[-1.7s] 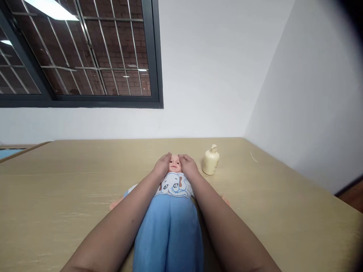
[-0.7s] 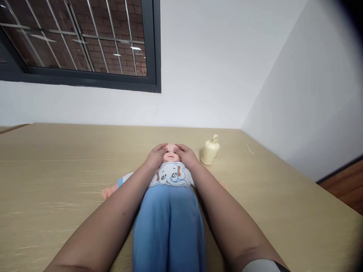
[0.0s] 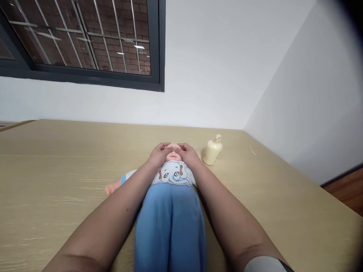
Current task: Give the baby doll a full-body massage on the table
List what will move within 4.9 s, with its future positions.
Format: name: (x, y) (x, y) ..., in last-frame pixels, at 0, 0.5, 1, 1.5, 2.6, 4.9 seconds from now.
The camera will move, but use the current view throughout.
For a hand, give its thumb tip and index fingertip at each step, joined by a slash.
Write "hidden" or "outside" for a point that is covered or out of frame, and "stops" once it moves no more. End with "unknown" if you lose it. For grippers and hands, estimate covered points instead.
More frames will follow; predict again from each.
baby doll in blue and white outfit: (172, 188) (173, 188) (173, 188) (173, 187) (172, 187) (167, 197)
right hand: (175, 149)/(176, 145) (179, 150)/(177, 143) (175, 149)/(177, 145) (179, 150)/(178, 144) (177, 148)/(177, 145) (173, 147)/(172, 139)

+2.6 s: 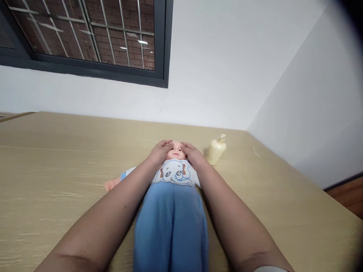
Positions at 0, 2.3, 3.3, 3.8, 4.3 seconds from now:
baby doll in blue and white outfit: (174, 186) (168, 197) hidden hidden (171, 193)
right hand: (180, 146)/(179, 144) (176, 145)/(175, 136) (223, 146)/(181, 134) (186, 135)/(187, 143) (175, 146)/(177, 140)

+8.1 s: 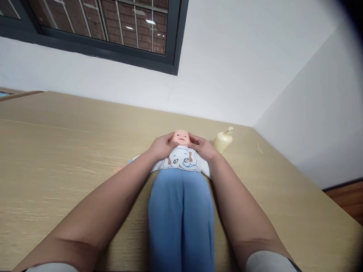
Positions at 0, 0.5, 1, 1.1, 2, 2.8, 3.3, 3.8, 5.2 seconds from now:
baby doll in blue and white outfit: (182, 175) (176, 171) stops
right hand: (187, 144)/(186, 133) (180, 141)/(185, 130) (179, 143)/(185, 130) (182, 142)/(185, 130) (180, 144)/(184, 130) (178, 145)/(185, 131) (184, 140)/(185, 132) (178, 145)/(183, 132) (183, 142)/(184, 132)

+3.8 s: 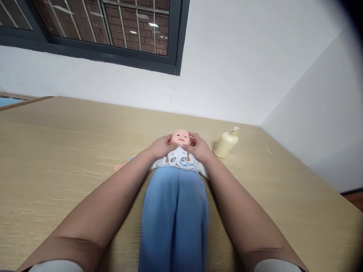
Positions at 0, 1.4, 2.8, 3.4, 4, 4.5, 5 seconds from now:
left hand: (181, 145)/(179, 140) (180, 142)/(180, 138) (178, 139)/(179, 138) (169, 131)/(169, 132) (183, 125)/(184, 127) (227, 117)/(230, 125) (217, 117)/(222, 123)
right hand: (182, 146)/(187, 133) (187, 143)/(188, 133) (190, 138)/(187, 134) (197, 133)/(195, 132) (239, 121)/(233, 121) (233, 132)/(230, 124) (235, 129)/(233, 121)

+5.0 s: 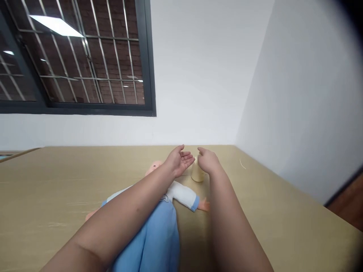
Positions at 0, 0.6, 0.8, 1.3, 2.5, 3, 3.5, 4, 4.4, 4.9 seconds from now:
left hand: (182, 146)/(189, 151) (140, 151)/(153, 152) (132, 150)/(147, 149) (133, 152)/(147, 152) (136, 152)/(152, 153) (128, 150)/(147, 151) (129, 150)/(146, 151) (134, 151)/(152, 153) (124, 149)/(144, 150) (134, 151)/(150, 152)
right hand: (200, 154)/(199, 147) (132, 185)/(141, 164) (123, 195)/(130, 167) (132, 190)/(142, 164) (124, 194)/(138, 162) (114, 207)/(130, 166) (123, 198)/(138, 165) (122, 195)/(136, 163) (116, 197)/(128, 173) (125, 191)/(141, 166)

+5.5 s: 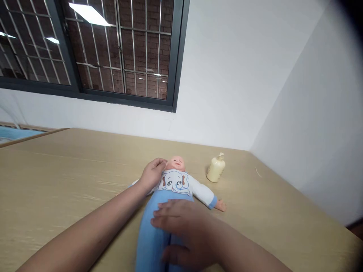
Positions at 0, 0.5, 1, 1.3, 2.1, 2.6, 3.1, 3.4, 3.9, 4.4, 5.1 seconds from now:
baby doll in blue and white outfit: (171, 196) (171, 200) (181, 199) (177, 196) (174, 194) (172, 197) (175, 196) (175, 195) (175, 197) (170, 196) (174, 195)
left hand: (167, 162)/(169, 164) (168, 175)/(171, 173) (173, 198)/(181, 188) (186, 234)/(200, 210) (167, 176)/(172, 173) (169, 177)/(175, 174) (170, 183)/(175, 179) (191, 240)/(202, 218) (173, 180)/(176, 174) (166, 174)/(170, 177) (169, 177)/(171, 172)
right hand: (159, 266)/(147, 225) (166, 226)/(166, 186) (188, 182)/(184, 174) (187, 183)/(183, 175) (182, 199)/(174, 187) (173, 214)/(166, 190) (189, 181)/(183, 176) (189, 182)/(183, 176) (188, 181)/(182, 179) (177, 205)/(171, 189) (185, 188)/(180, 177)

